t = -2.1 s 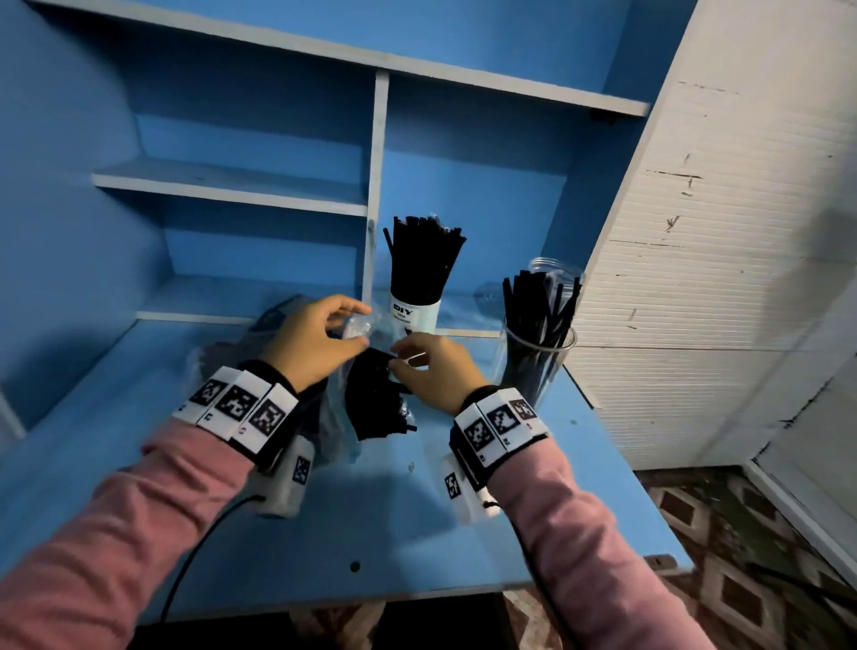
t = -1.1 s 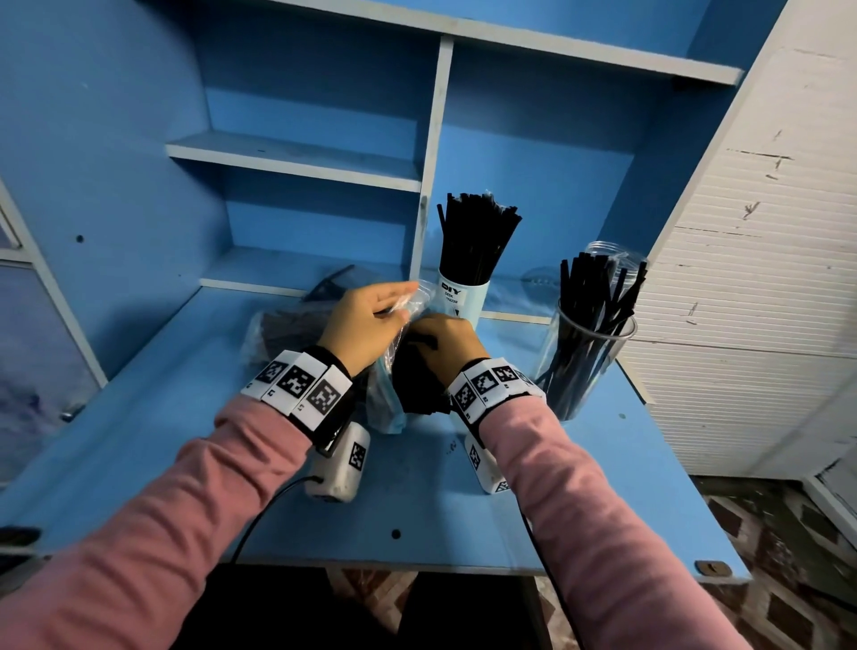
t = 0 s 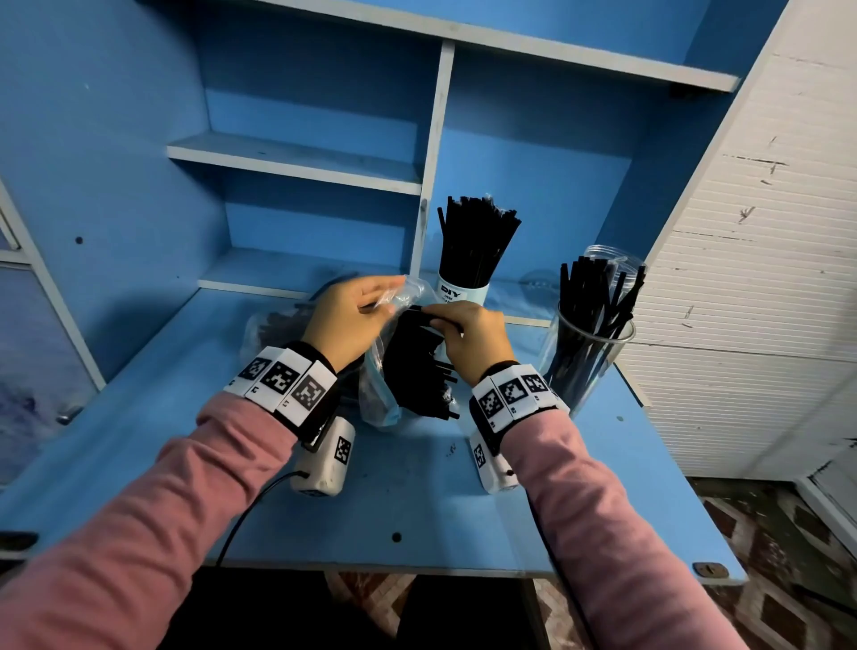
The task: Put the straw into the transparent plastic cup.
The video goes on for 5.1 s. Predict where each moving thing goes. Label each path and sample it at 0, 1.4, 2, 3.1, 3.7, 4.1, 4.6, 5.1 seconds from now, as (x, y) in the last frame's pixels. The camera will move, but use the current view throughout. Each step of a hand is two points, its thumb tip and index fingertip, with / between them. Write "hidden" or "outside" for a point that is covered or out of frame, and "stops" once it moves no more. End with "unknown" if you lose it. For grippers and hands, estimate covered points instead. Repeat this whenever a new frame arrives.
clear plastic bag of black straws: (319, 343) (344, 342) stops
bunch of black straws: (423, 324) (519, 368) (524, 375) (546, 350) (684, 235) (628, 313) hidden hidden
left hand: (395, 303)/(404, 275) (548, 362)/(545, 380) (556, 391)/(549, 411) (594, 382)/(564, 396) (606, 362)/(553, 285) (617, 358)/(580, 305) (614, 356)/(580, 301) (612, 357)/(576, 296)
right hand: (440, 321)/(424, 312) (529, 297)/(515, 270) (518, 314)/(515, 279) (536, 314)/(554, 318) (708, 182)/(726, 199) (618, 282)/(632, 288) (636, 254)/(636, 256) (601, 277)/(597, 251)

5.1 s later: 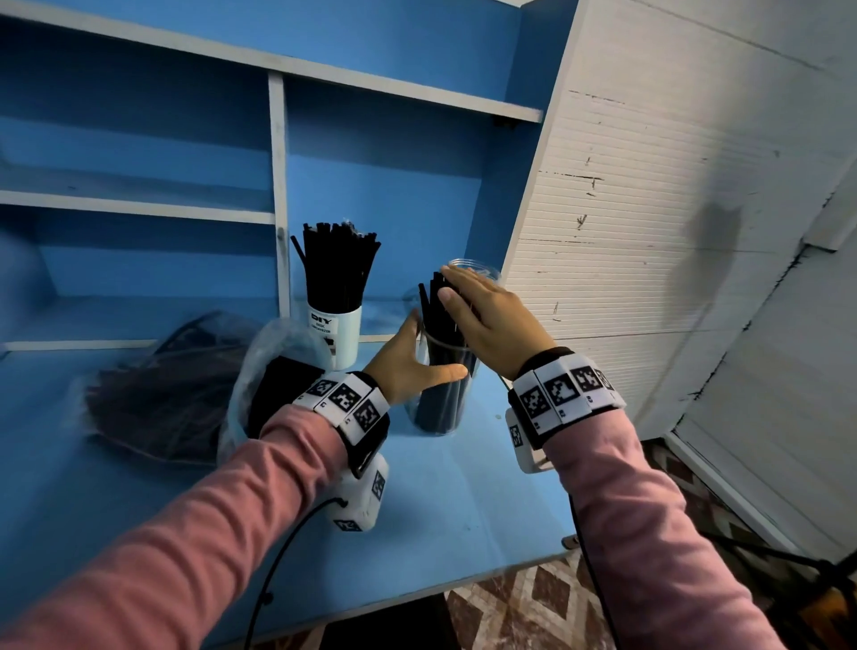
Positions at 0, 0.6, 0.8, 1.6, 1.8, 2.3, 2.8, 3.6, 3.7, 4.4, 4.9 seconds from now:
clear plastic bag of black straws: (201, 391) (201, 391) (183, 393) (166, 397) (167, 399) (163, 402) (162, 396) (179, 383) stops
bunch of black straws: hidden hidden hidden hidden hidden (283, 364) (328, 346) (322, 332) (321, 334) (321, 331) (350, 307)
left hand: (470, 364)/(439, 310) (300, 326)/(306, 297) (282, 349)/(289, 322) (261, 345)/(272, 319) (262, 343)/(273, 316) (263, 339)/(272, 315) (283, 345)/(292, 311) (327, 340)/(337, 350) (328, 340)/(338, 350) (332, 335)/(341, 340) (381, 292)/(377, 304)
right hand: (444, 292)/(442, 267) (350, 351)/(341, 337) (308, 383)/(313, 372) (286, 378)/(271, 359) (291, 375)/(275, 362) (299, 359)/(286, 349) (365, 333)/(355, 329) (378, 330)/(392, 327) (368, 357)/(377, 354) (358, 356)/(352, 353) (401, 237)/(372, 217)

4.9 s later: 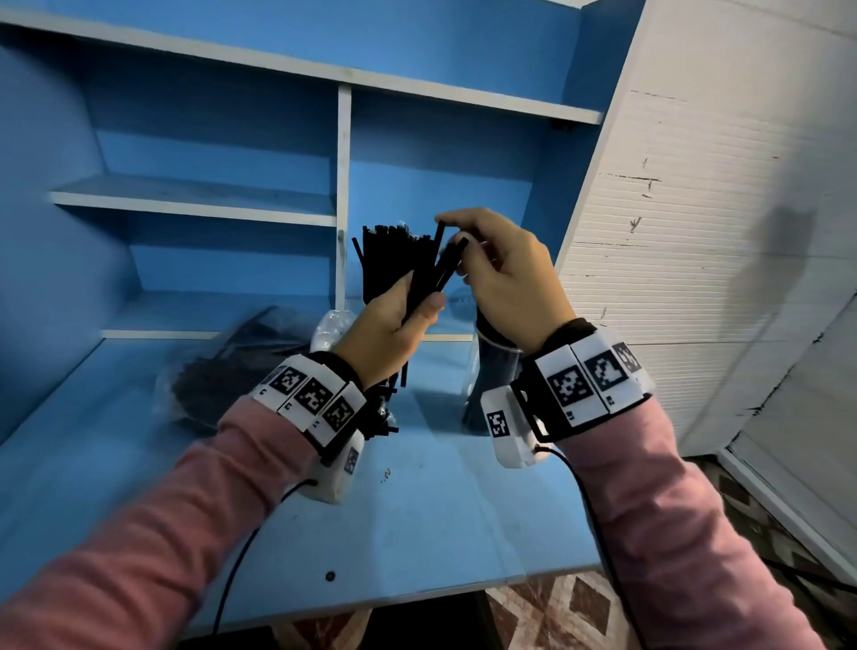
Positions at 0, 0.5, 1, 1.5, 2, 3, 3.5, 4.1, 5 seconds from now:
bunch of black straws: (415, 306) (445, 396) (438, 396) (441, 399) (442, 397) (393, 324) (392, 324) (430, 395) (432, 391)
left hand: (444, 292)/(440, 303) (471, 376)/(471, 402) (471, 391)/(465, 408) (472, 397)/(477, 409) (477, 395)/(466, 427) (415, 308)/(445, 313) (414, 310)/(440, 323) (469, 410)/(456, 423) (467, 399)/(471, 415)
right hand: (467, 240)/(439, 220) (434, 323)/(427, 313) (428, 329)/(427, 305) (445, 332)/(439, 316) (434, 326)/(431, 316) (431, 396)/(434, 387) (428, 384)/(430, 392) (414, 329)/(411, 300) (424, 325)/(427, 319)

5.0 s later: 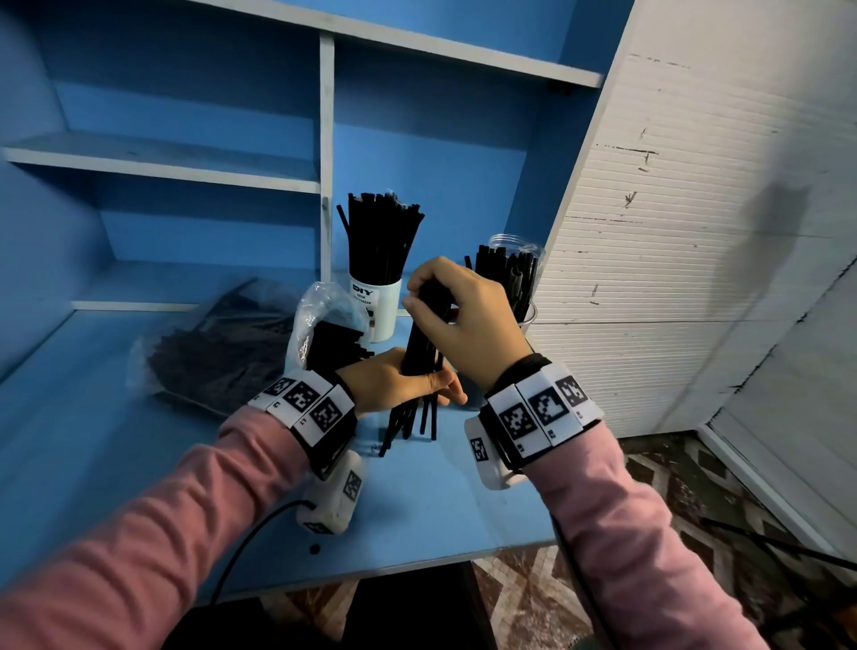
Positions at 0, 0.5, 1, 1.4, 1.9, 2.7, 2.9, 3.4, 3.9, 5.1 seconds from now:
bunch of black straws: (419, 365) (378, 300) (372, 265) (333, 213) (400, 266) (434, 366) (436, 366) (407, 328) (386, 283) (392, 248)
single black straw: hidden hidden hidden (398, 326) (434, 274) hidden hidden hidden hidden hidden
left hand: (455, 374)/(459, 389) (413, 296)/(433, 313) (401, 259)/(421, 279) (364, 212)/(388, 225) (431, 265)/(456, 278) (475, 388)/(464, 404) (475, 381)/(474, 391) (436, 316)/(451, 326) (420, 282)/(423, 311) (402, 254)/(416, 244)
right hand: (411, 296)/(415, 290) (411, 363)/(411, 365) (411, 365)/(414, 369) (427, 353)/(434, 364) (429, 223)/(448, 237) (421, 298)/(419, 294) (428, 297)/(426, 295) (432, 326)/(438, 329) (397, 352)/(413, 326) (438, 296)/(433, 309)

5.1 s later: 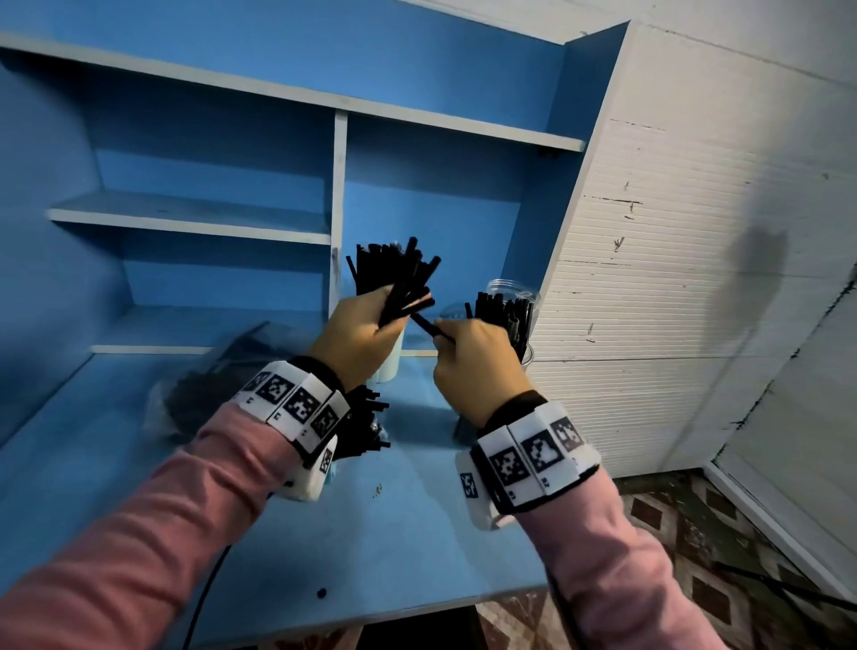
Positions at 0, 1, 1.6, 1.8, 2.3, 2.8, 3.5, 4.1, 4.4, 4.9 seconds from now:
bunch of black straws: (399, 298) (447, 403) (451, 406) (453, 388) (480, 349) (563, 259) (498, 329) hidden hidden hidden
left hand: (408, 303)/(420, 293) (470, 408)/(481, 391) (479, 449)/(466, 463) (501, 414)/(467, 445) (510, 395)/(489, 405) (502, 375)/(461, 313) (507, 377)/(483, 333) (514, 375)/(488, 335) (513, 376)/(490, 337) (404, 348)/(410, 321)
right hand: (441, 342)/(437, 354) (426, 346)/(424, 321) (445, 359)/(442, 351) (454, 333)/(478, 288) (446, 331)/(473, 339) (552, 231)/(562, 255) (499, 299)/(516, 293) (492, 276)/(489, 253) (476, 305)/(463, 291) (443, 305)/(429, 288)

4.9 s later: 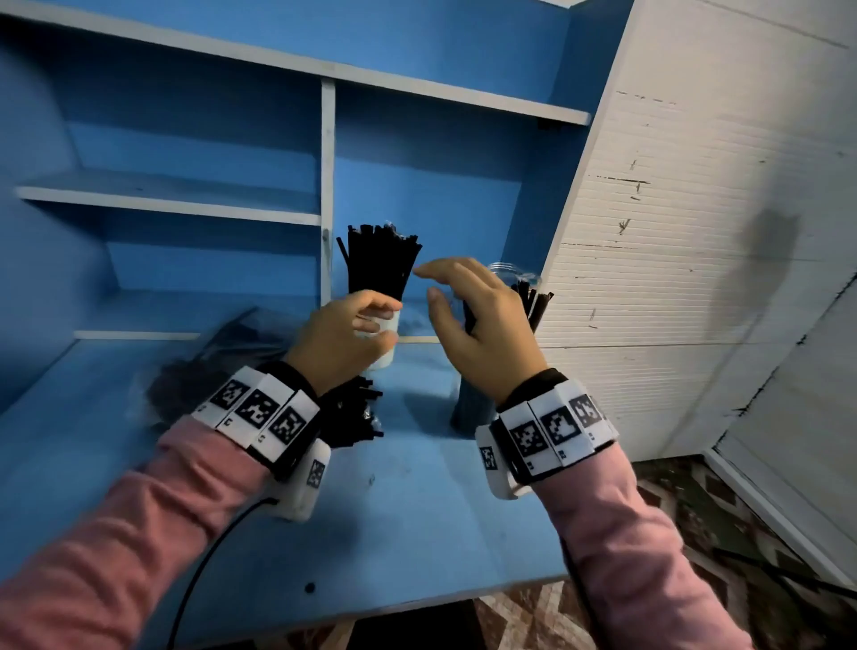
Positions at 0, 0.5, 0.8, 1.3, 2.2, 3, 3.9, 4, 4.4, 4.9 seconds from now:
clear plastic bag of black straws: (238, 367) (219, 387) (214, 391) (207, 390) (211, 390) (242, 383) stops
bunch of black straws: hidden hidden hidden hidden (338, 361) (415, 331) (433, 398) (434, 399) (432, 398) (395, 342)
left hand: (395, 334)/(401, 306) (308, 366)/(320, 328) (304, 358)/(314, 332) (296, 342)/(304, 307) (297, 345)/(304, 311) (430, 342)/(421, 361) (466, 391)/(473, 396) (468, 392)/(476, 400) (463, 388)/(470, 402) (423, 325)/(441, 332)
right hand: (434, 288)/(419, 271) (332, 385)/(334, 355) (321, 388)/(311, 359) (320, 367)/(311, 348) (353, 361)/(343, 351) (434, 305)/(422, 304) (420, 329)/(413, 310) (420, 328)/(415, 307) (424, 334)/(421, 301) (417, 408)/(422, 397)

